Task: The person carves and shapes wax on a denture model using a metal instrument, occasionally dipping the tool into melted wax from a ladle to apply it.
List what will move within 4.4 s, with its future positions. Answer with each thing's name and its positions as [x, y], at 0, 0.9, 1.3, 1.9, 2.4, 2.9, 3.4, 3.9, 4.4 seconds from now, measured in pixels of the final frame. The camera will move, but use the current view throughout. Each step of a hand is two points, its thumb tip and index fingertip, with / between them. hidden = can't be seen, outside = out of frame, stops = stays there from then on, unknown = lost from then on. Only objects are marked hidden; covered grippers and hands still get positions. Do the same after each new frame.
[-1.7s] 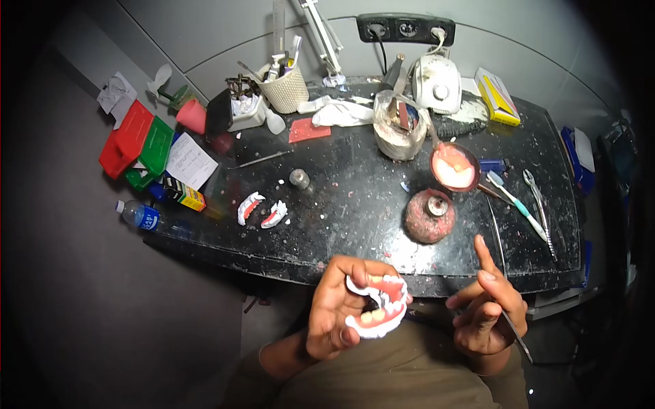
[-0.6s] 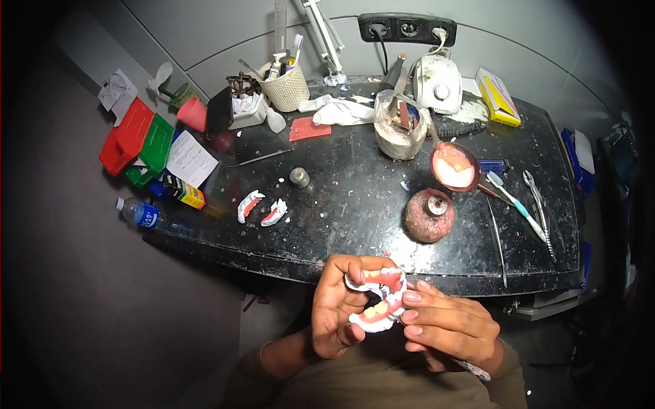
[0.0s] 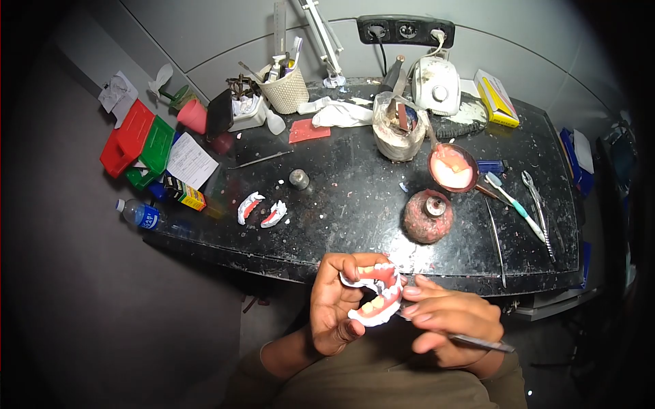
white denture model with pink wax and teeth: [384, 294] [370, 279] stops
metal wax carving knife: [461, 337] [452, 332] [435, 344] [434, 339] [454, 321] [453, 316] [453, 303] [451, 301] [454, 297]
left hand: [359, 329]/[358, 270] [403, 315]/[351, 271] [397, 306]/[349, 270] [397, 308]/[349, 266] [400, 323]/[358, 256] [398, 308]/[351, 267] [398, 304]/[350, 265] stops
right hand: [402, 346]/[411, 319] [415, 315]/[416, 300] [402, 317]/[403, 300] [402, 308]/[403, 291] [414, 314]/[414, 298] [413, 299]/[407, 291] [417, 291]/[409, 285] [419, 287]/[408, 281] [420, 286]/[408, 280]

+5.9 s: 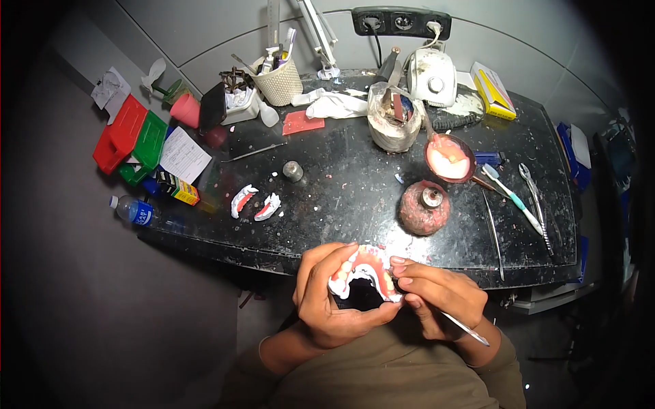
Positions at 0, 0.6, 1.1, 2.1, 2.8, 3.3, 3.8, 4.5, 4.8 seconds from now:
white denture model with pink wax and teeth: [365, 267] [368, 267] [365, 268] [368, 270] [364, 269] [361, 260] [369, 268] [369, 284] [369, 285]
metal wax carving knife: [443, 313] [445, 312] [442, 320] [438, 326] [475, 292] [428, 327] [438, 320] [427, 320] [427, 321]
left hand: [392, 293]/[356, 246] [394, 295]/[358, 244] [383, 310]/[362, 245] [391, 315]/[364, 248] [389, 311]/[359, 246] [336, 296]/[352, 229] [386, 336]/[354, 231] [396, 345]/[365, 250] [399, 343]/[368, 250]
right hand: [403, 293]/[404, 279] [409, 290]/[405, 283] [407, 299]/[404, 288] [402, 302]/[402, 291] [447, 275]/[448, 260] [392, 315]/[399, 285] [405, 299]/[414, 277] [413, 306]/[408, 288] [411, 307]/[406, 289]

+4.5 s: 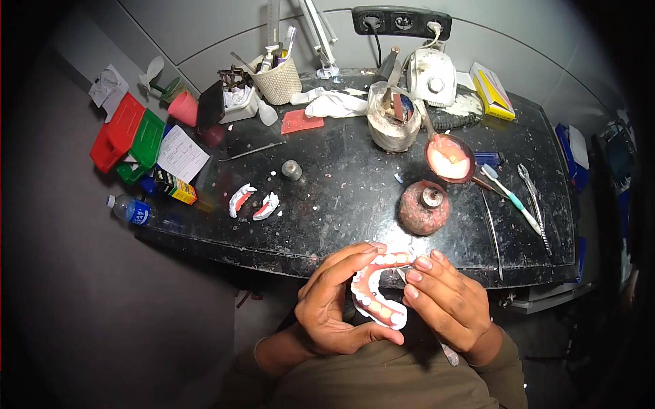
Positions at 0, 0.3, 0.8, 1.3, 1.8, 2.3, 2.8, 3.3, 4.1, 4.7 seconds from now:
white denture model with pink wax and teeth: [369, 284] [370, 286] [370, 289] [370, 289] [377, 300] [367, 292] [364, 290] [366, 288] stops
metal wax carving knife: [428, 320] [428, 321] [428, 327] [428, 325] [431, 320] [454, 329] [431, 332] [430, 329] [444, 321] [463, 307]
left hand: [397, 346]/[366, 250] [400, 344]/[369, 250] [395, 351]/[372, 255] [399, 345]/[372, 255] [405, 336]/[385, 267] [394, 348]/[370, 260] [387, 354]/[365, 255] unknown
right hand: [414, 306]/[409, 288] [412, 308]/[407, 289] [410, 309]/[403, 293] [408, 307]/[403, 293] [410, 301]/[410, 284] [421, 318]/[437, 298] [398, 314]/[405, 298] [399, 308]/[406, 291] [412, 293]/[421, 277] [423, 304]/[430, 286]

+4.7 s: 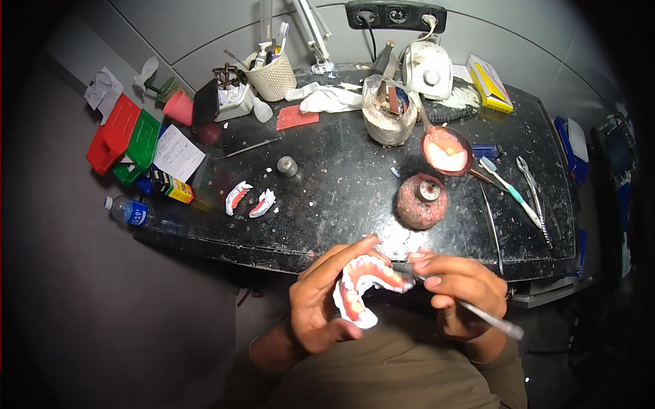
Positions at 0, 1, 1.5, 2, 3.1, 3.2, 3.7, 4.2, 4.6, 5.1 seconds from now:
metal wax carving knife: [462, 303] [484, 265] [458, 312] [439, 330] [437, 321] [438, 321] [446, 293] [431, 293] stops
left hand: [361, 348]/[364, 237] [336, 338]/[375, 243] [369, 354]/[363, 241] [373, 353]/[361, 243] [377, 347]/[358, 242] [377, 346]/[358, 241] [345, 300]/[360, 236] [352, 308]/[361, 254] stops
right hand: [421, 300]/[427, 282] [477, 262]/[464, 250] [414, 304]/[425, 285] [402, 310]/[411, 291] [402, 301]/[409, 287] [402, 301]/[409, 287] [409, 289]/[409, 281] [392, 296]/[389, 289] stops

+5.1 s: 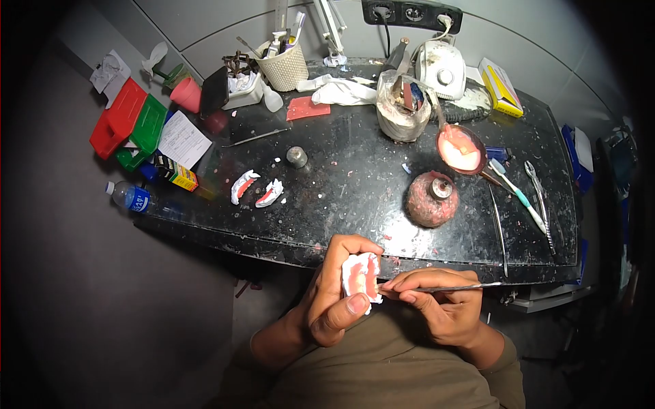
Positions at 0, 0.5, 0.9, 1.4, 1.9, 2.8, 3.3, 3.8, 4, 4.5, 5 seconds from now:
metal wax carving knife: [439, 289] [441, 285] [440, 283] [451, 280] [443, 334] [434, 339] [437, 327] [428, 329] stops
left hand: [365, 301]/[372, 250] [365, 300]/[372, 249] [359, 294]/[371, 247] [323, 258]/[370, 241] [303, 243]/[374, 239] [307, 246]/[375, 240] [334, 237]/[385, 264] [347, 239]/[379, 272] [345, 237]/[380, 272] [340, 231]/[382, 272] [335, 229]/[383, 271]
right hand: [403, 291]/[398, 287] [404, 289]/[399, 286] [405, 288]/[398, 287] [419, 285]/[413, 280] [404, 326]/[410, 308] [399, 331]/[397, 306] [395, 319]/[396, 308] [388, 321]/[385, 317] [384, 322]/[383, 313] stops

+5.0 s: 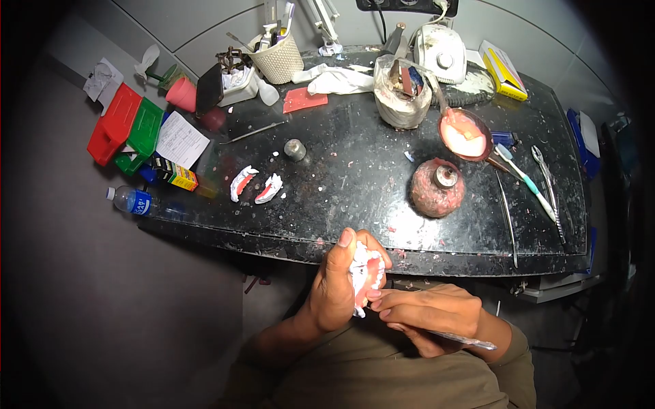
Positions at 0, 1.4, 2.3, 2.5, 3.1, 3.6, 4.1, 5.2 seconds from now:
white denture model with pink wax and teeth: [366, 276] [359, 255] [363, 259] [388, 250] [398, 278] [396, 278] [397, 275] [369, 289]
metal wax carving knife: [432, 329] [498, 279] [507, 264] [492, 280] [457, 323] [454, 322] [460, 315] [459, 283]
left hand: [334, 224]/[387, 266] [332, 208]/[382, 253] [299, 218]/[381, 236] [332, 265]/[389, 220] [390, 343]/[404, 239] [394, 341]/[404, 242] [388, 333]/[401, 235] [331, 232]/[390, 283]
right hand: [387, 320]/[385, 310] [465, 306]/[466, 276] [479, 283]/[470, 267] [467, 278]/[464, 254] [416, 302]/[420, 283] [415, 300]/[418, 280] [422, 289]/[430, 271] [417, 285]/[416, 279]

